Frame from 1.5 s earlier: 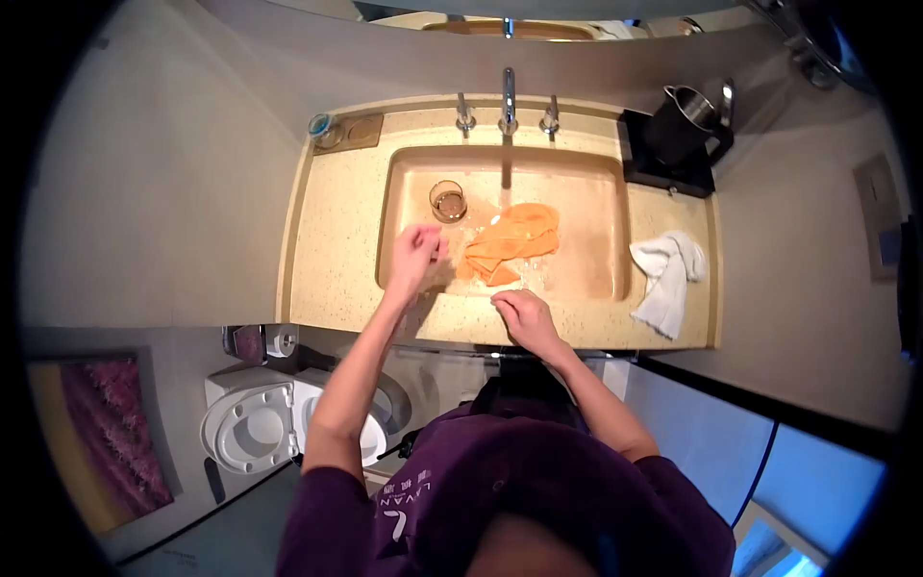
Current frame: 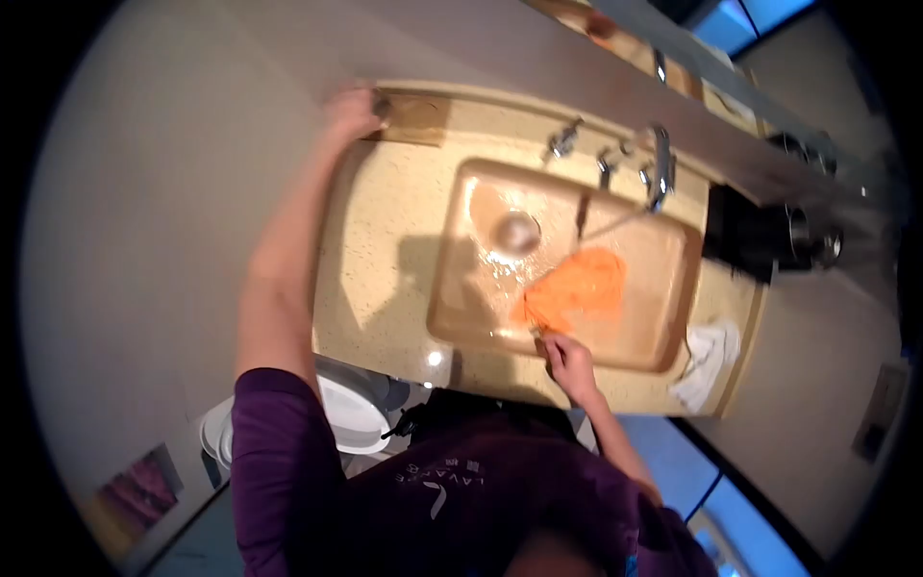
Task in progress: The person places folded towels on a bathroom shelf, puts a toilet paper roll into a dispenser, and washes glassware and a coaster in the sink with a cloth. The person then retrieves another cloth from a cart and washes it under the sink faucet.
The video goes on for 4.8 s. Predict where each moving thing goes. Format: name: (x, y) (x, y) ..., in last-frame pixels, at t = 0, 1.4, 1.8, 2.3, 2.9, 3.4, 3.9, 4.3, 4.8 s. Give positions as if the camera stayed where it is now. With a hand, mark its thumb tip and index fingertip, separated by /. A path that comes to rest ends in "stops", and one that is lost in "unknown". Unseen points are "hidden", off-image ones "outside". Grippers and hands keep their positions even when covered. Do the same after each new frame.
orange cloth: (574, 290) (600, 260) (588, 305) (627, 290) (627, 331) (614, 326) (613, 325) (615, 337) (663, 295)
blue-based drinking glass: (372, 107) (557, 307) (571, 287) (565, 244) (575, 240) stops
rectangular gold double coaster: (408, 118) (408, 118) (408, 118) (408, 118) (408, 118) (399, 117) (402, 107) (590, 262) (602, 260)
left hand: (378, 125)/(370, 86) (579, 312)/(560, 288) (605, 303)/(579, 263) (589, 265)/(578, 228) (589, 254)/(582, 225) (392, 122)/(390, 125) (403, 122)/(396, 118) (555, 280)/(551, 268) (592, 252)/(583, 241)
right hand: (551, 343)/(547, 340) (595, 273)/(599, 255) (589, 290)/(584, 281) (633, 293)/(632, 277) (643, 320)/(634, 320) (614, 320)/(614, 317) (609, 332)/(610, 327) (626, 318)/(612, 312) (668, 285)/(660, 268)

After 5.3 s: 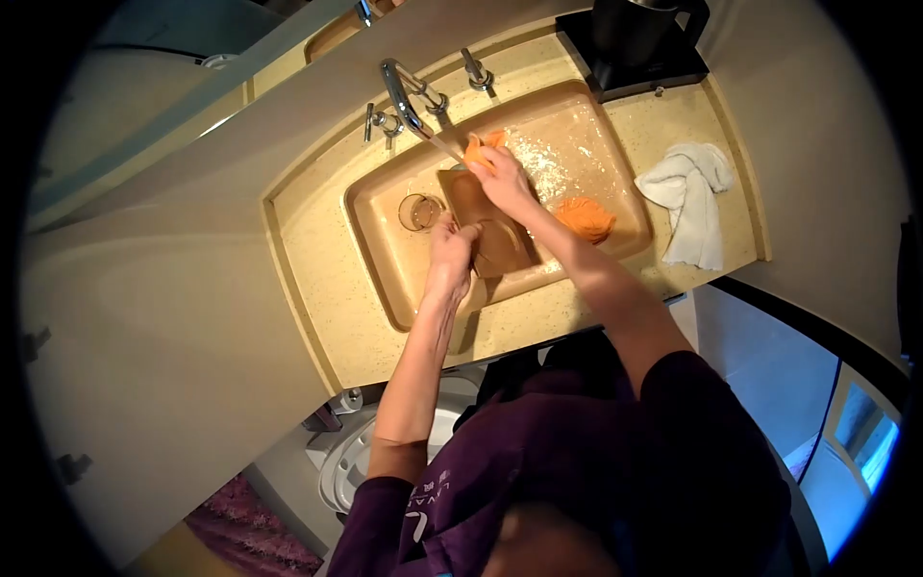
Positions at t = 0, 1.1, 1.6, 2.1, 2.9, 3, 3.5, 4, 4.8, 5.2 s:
orange cloth: (555, 205) (553, 218) (563, 212) (546, 221) (534, 202) (520, 198) (553, 209) (554, 193) (540, 229) (533, 225)
rectangular gold double coaster: (486, 224) (443, 189) (457, 198) (454, 182) (474, 212) (470, 196) (482, 228) (445, 182) (422, 239) (352, 329)
left hand: (482, 227)/(480, 212) (432, 185)/(434, 184) (436, 203)/(440, 190) (441, 193)/(440, 186) (476, 208)/(469, 197) (482, 203)/(479, 189) (488, 234)/(483, 218) (420, 187)/(435, 172) (435, 258)/(433, 253) (338, 340)/(344, 333)
right hand: (472, 165)/(476, 156) (490, 213)/(472, 200) (510, 205)/(515, 201) (498, 184)/(498, 176) (515, 223)/(512, 213) (491, 231)/(485, 219) (468, 182)/(471, 174) (506, 193)/(496, 179) (548, 225)/(551, 224) (533, 203)/(529, 205)

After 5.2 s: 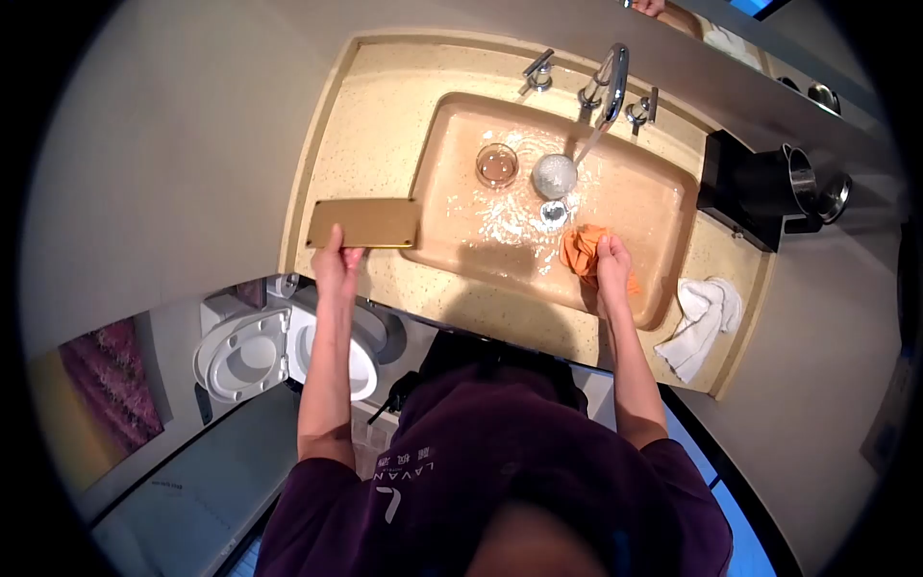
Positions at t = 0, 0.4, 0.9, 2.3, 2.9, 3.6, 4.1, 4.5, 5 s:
orange cloth: (587, 252) (594, 229) (572, 238) (587, 220) (574, 209) (584, 218) (584, 207) (580, 209) (587, 221)
left hand: (339, 225)/(348, 221) (328, 223)/(334, 226) (329, 227)/(329, 239) (528, 189)/(528, 190) (561, 166)/(561, 168) (574, 159)/(572, 159) (564, 158)/(566, 180) (561, 165)/(563, 183) (568, 155)/(574, 177)
right hand: (603, 237)/(595, 235) (625, 205)/(615, 205) (607, 212)/(587, 204) (560, 197)/(556, 186) (569, 211)/(563, 182) (585, 173)/(571, 165) (566, 186)/(556, 177) (554, 206)/(552, 191) (584, 199)/(566, 182)

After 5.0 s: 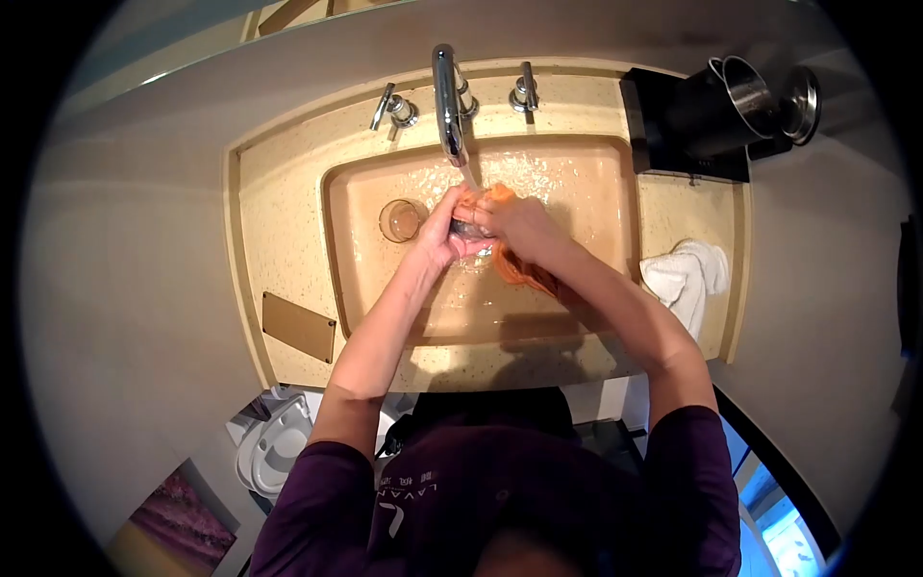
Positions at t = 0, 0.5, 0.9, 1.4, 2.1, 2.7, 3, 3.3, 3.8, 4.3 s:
orange cloth: (508, 248) (520, 240) (543, 266) (519, 255) (529, 255) (473, 275) (442, 273) (444, 267) (451, 250) (458, 261)
blue-based drinking glass: (470, 219) (467, 204) (486, 222) (465, 204) (482, 194) (393, 286) (362, 293) (307, 289) (271, 279) (274, 279)
brown-tinted drinking glass: (402, 221) (402, 221) (402, 221) (402, 221) (402, 221) (402, 221) (402, 221) (402, 221) (400, 227) (454, 214)
left hand: (461, 183)/(483, 199) (463, 189)/(463, 181) (478, 198)/(492, 203) (453, 171)/(480, 187) (473, 187)/(476, 174) (414, 302)/(375, 263) (383, 306)/(328, 277) (332, 292)/(273, 281) (291, 276)/(240, 273) (333, 270)/(310, 259)
right hand: (495, 225)/(469, 216) (528, 229)/(522, 205) (503, 215)/(496, 189) (500, 244)/(502, 211) (519, 270)/(523, 250) (450, 249)/(442, 245) (415, 243)/(413, 230) (377, 254)/(376, 233) (416, 255)/(406, 245) (455, 227)/(453, 218)

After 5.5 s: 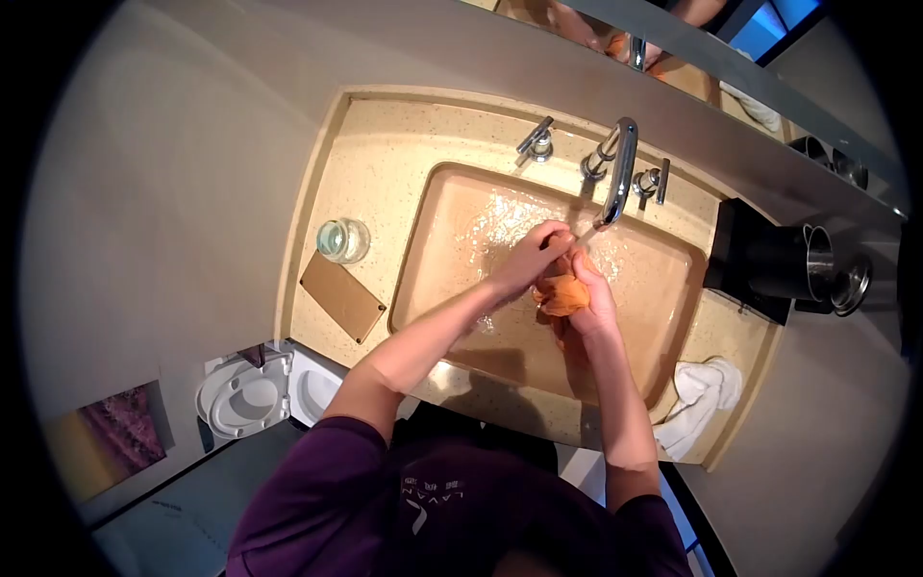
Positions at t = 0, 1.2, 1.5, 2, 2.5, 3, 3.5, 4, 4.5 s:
orange cloth: (562, 296) (568, 287) (573, 290) (579, 288) (581, 287) (585, 313) (582, 314) (578, 309) (573, 309)
brown-tinted drinking glass: (560, 257) (556, 269) (558, 251) (556, 248) (555, 248) (561, 264) (567, 265) (571, 248) (529, 273)
left hand: (565, 231)/(572, 245) (561, 235)/(569, 248) (556, 238)/(562, 241) (567, 233)/(573, 244) (569, 233)/(570, 239) (566, 290)/(572, 236) (569, 291)/(570, 224) (564, 237)/(569, 230) (543, 299)/(540, 260)
right hand: (569, 257)/(559, 243) (543, 294)/(543, 280) (552, 275)/(546, 258) (559, 291)/(550, 273) (564, 292)/(559, 286) (573, 292)/(582, 252) (589, 286)/(586, 254) (588, 338)/(590, 306) (581, 331)/(591, 301)

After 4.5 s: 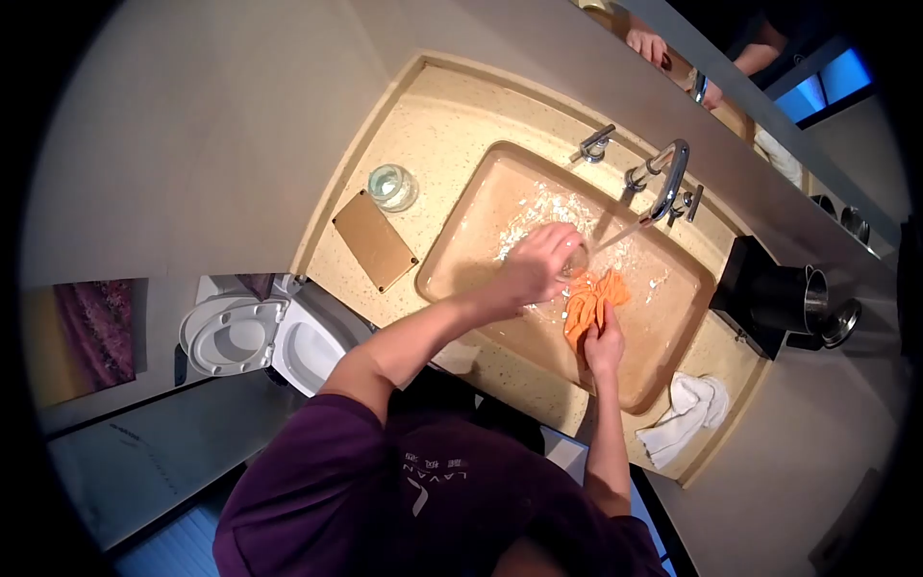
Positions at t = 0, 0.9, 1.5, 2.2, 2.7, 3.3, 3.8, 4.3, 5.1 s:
orange cloth: (591, 303) (595, 294) (555, 304) (596, 258) (660, 301) (597, 356) (513, 293) (510, 202) (640, 273)
brown-tinted drinking glass: (568, 255) (427, 161) (414, 160) stops
left hand: (577, 280)/(585, 242) (440, 180)/(417, 137) (470, 186)/(467, 151) (528, 174)/(532, 155) (565, 171)/(566, 157) (480, 197)/(484, 186) (470, 192)/(456, 151) (473, 195)/(468, 163) (562, 167)/(558, 130)
right hand: (595, 324)/(609, 299) (577, 323)/(601, 288) (540, 323)/(533, 297) (597, 272)/(589, 245) (654, 330)/(655, 306) (583, 367)/(571, 355) (478, 295)/(472, 271) (496, 203)/(506, 180) (636, 281)/(657, 264)

